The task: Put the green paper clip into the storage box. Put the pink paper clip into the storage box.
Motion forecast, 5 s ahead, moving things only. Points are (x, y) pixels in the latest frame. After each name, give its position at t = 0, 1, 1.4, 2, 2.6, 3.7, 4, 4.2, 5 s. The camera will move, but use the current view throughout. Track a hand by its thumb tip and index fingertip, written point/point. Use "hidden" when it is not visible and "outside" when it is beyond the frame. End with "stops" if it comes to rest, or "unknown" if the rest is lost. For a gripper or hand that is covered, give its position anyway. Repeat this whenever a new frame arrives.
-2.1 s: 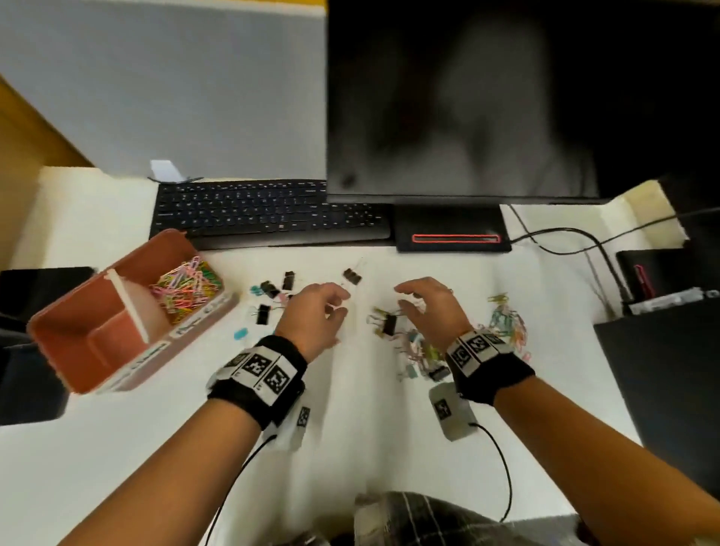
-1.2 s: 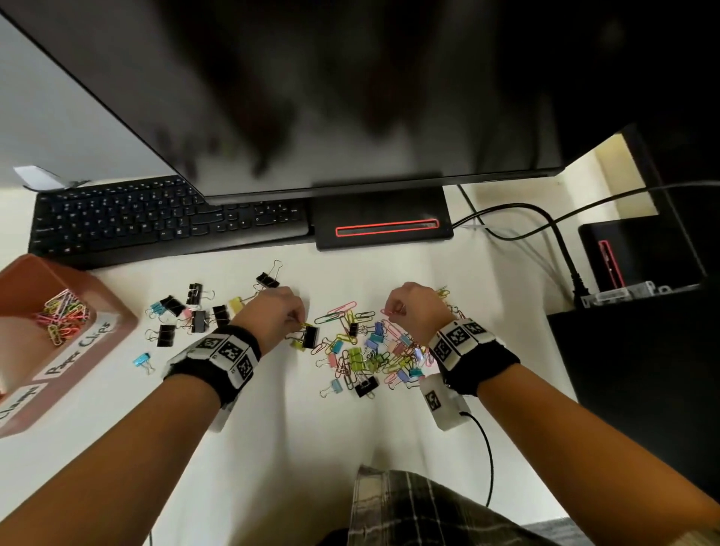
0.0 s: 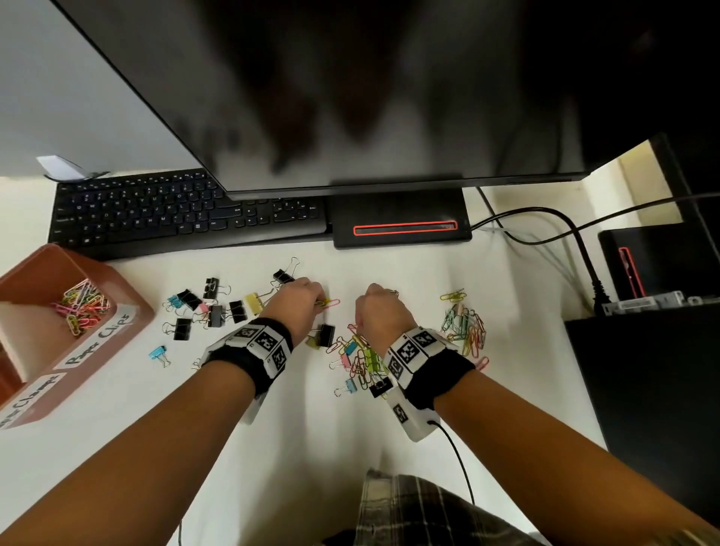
pink paper clip: hidden (351, 290) (67, 283) hidden hidden hidden hidden hidden hidden
yellow-green paper clip: (325, 303) (278, 287) (43, 286) hidden hidden hidden hidden hidden hidden
black binder clip: (325, 334) (325, 334) (325, 334) (325, 334) (311, 310) (307, 300) stops
left hand: (324, 301)/(321, 300) (279, 290)/(278, 291) (44, 295)/(38, 291) (262, 354)/(271, 332) (316, 321)/(321, 301) (319, 333)/(318, 322) (317, 340)/(318, 337) (314, 333)/(313, 331) (339, 321)/(340, 313)
right hand: (364, 322)/(361, 314) (348, 293)/(349, 291) (64, 291)/(59, 284) (337, 333)/(326, 323) (411, 302)/(399, 299) (387, 321)/(389, 323) (363, 329)/(366, 328) (362, 329)/(361, 325) (423, 328)/(422, 325)

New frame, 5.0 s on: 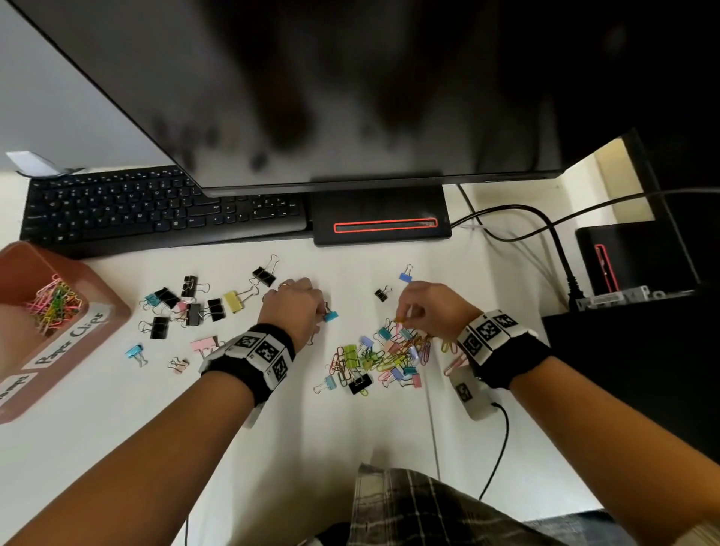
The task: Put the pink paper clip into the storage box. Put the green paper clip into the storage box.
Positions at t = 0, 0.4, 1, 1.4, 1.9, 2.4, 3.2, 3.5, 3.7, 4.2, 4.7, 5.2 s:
pink paper clip: hidden hidden hidden hidden (335, 349) (335, 349) (339, 349) (340, 344) (342, 340) (188, 344) hidden hidden
orange paper clip: hidden hidden hidden (404, 315) (405, 310) (387, 314) hidden hidden hidden (269, 308) hidden hidden
left hand: (319, 318)/(320, 310) (319, 313)/(321, 313) (345, 367)/(345, 345) (325, 344)/(327, 318) (306, 345)/(299, 333) (316, 345)/(315, 345) (329, 351)/(336, 335) (330, 342)/(329, 342) (329, 339)/(327, 336) (195, 350)/(194, 352) outside (224, 390)/(230, 375)
right hand: (402, 324)/(401, 322) (399, 319)/(396, 317) (406, 322)/(405, 319) (407, 321)/(405, 309) (409, 313)/(408, 308) (393, 315)/(387, 310) (386, 336)/(389, 320) (390, 336)/(393, 325) (391, 326)/(394, 324) (267, 314)/(270, 315) outside (355, 351)/(358, 331)

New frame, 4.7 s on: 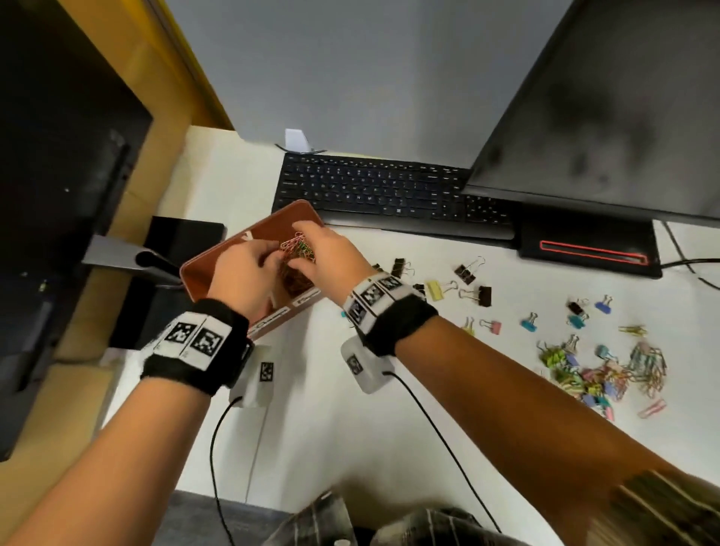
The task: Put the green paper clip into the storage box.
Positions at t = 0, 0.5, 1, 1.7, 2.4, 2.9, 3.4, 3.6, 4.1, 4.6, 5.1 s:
pink paper clip: hidden hidden hidden hidden hidden hidden (609, 411) (609, 411) (609, 411) (609, 411) (588, 406)
left hand: (280, 250)/(279, 245) (448, 367)/(448, 355) (557, 365)/(575, 344) (602, 381)/(590, 354) (522, 348)/(523, 325) (530, 360)/(529, 351) (516, 353)/(516, 343) (506, 352)/(500, 359) (513, 320)/(514, 320) (570, 397)/(570, 398) (548, 402)/(545, 401)
right hand: (293, 261)/(294, 229) (562, 366)/(567, 347) (607, 353)/(602, 336) (602, 328)/(593, 307) (598, 325)/(590, 328) (584, 403)/(576, 403) (584, 383)/(578, 388) (575, 376)/(563, 377) (570, 371)/(557, 366) (615, 417)/(599, 399) (580, 401)/(569, 394)

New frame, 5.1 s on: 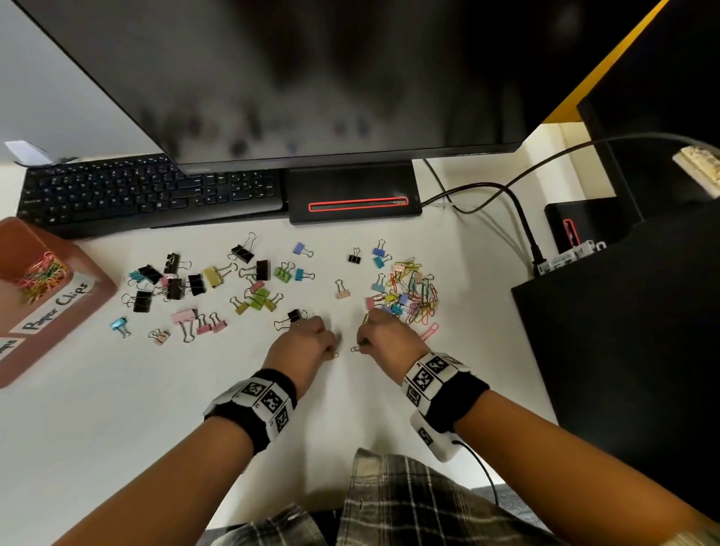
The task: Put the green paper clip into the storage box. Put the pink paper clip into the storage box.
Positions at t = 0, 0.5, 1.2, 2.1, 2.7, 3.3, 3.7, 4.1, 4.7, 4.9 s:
yellow-green paper clip: (335, 353) (349, 338) (368, 318) (355, 316) (11, 274) hidden hidden hidden hidden hidden
pink paper clip: (357, 349) (359, 350) (422, 339) (216, 308) (22, 279) hidden hidden hidden hidden hidden
left hand: (330, 355)/(327, 355) (326, 353)/(326, 352) (370, 321)/(365, 308) (349, 315)/(349, 312) (5, 281)/outside (83, 288)/(96, 289) (316, 320)/(324, 306) (370, 301)/(376, 288) (345, 307)/(348, 287) (340, 307)/(347, 286)
right hand: (365, 346)/(361, 341) (368, 347)/(366, 342) (421, 335)/(421, 335) (397, 328)/(394, 331) (49, 280)/(53, 281) (159, 302)/(158, 295) (396, 379)/(394, 353) (413, 364)/(409, 357) (432, 312)/(434, 279) (427, 302)/(429, 289)

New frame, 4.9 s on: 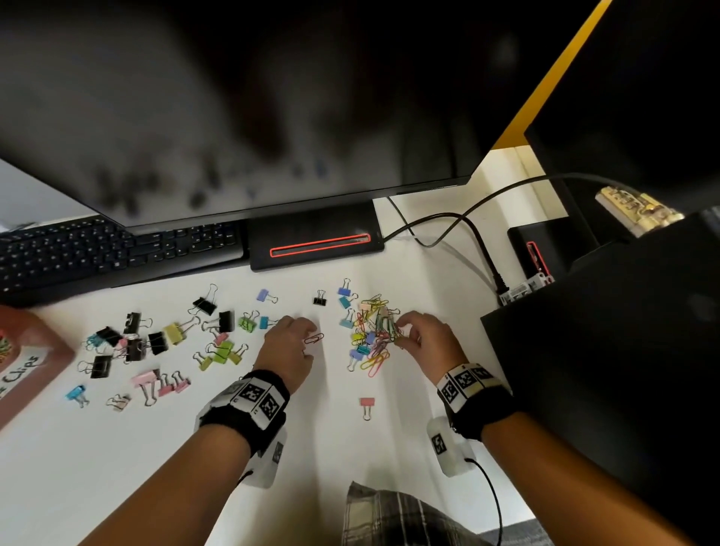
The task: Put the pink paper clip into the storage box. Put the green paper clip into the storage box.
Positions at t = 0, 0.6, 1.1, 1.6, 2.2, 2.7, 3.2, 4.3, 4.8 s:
bunch of pink and yellow paper clips: (375, 364) (375, 364) (370, 356) (351, 359) (319, 352) outside outside hidden hidden
green paper clip: (394, 329) (391, 336) (390, 341) (365, 343) (359, 350) (30, 344) outside hidden hidden
left hand: (307, 353)/(314, 330) (340, 347)/(339, 348) (367, 358)/(367, 348) (336, 364)/(338, 358) (299, 359)/(305, 355) outside outside (326, 334)/(338, 320) (358, 336)/(362, 335)
right hand: (396, 340)/(397, 325) (394, 339)/(393, 334) (392, 343)/(391, 340) (373, 344)/(364, 335) (362, 351)/(361, 348) (34, 344)/(36, 342) outside (381, 346)/(376, 345) (383, 350)/(381, 345)

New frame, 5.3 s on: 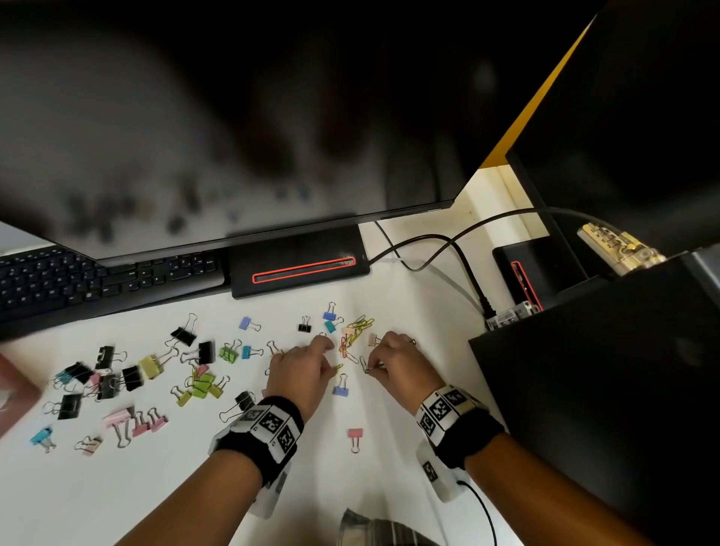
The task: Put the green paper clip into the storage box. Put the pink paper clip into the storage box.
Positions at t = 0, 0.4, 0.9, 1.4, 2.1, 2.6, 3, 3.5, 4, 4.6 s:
bunch of yellow paper clips: (358, 326) (358, 333) (332, 341) (336, 337) (335, 344) (312, 352) (103, 392) (58, 447) (55, 449) outside
green paper clip: hidden (372, 333) (361, 331) (371, 335) (349, 359) (346, 364) (243, 368) (224, 368) (205, 367) outside
left hand: (334, 362)/(334, 343) (347, 339)/(353, 319) (319, 342)/(315, 326) (329, 354)/(328, 355) (321, 344)/(325, 341) (302, 355)/(305, 357) (102, 405)/(96, 403) (57, 458)/(43, 462) (65, 457)/(37, 467) outside
right hand: (370, 366)/(369, 365) (377, 341)/(368, 327) (361, 333)/(357, 328) (371, 339)/(364, 328) (362, 357)/(352, 358) (346, 373)/(347, 365) (238, 373)/(236, 367) (192, 375)/(193, 365) (188, 374)/(185, 368) outside

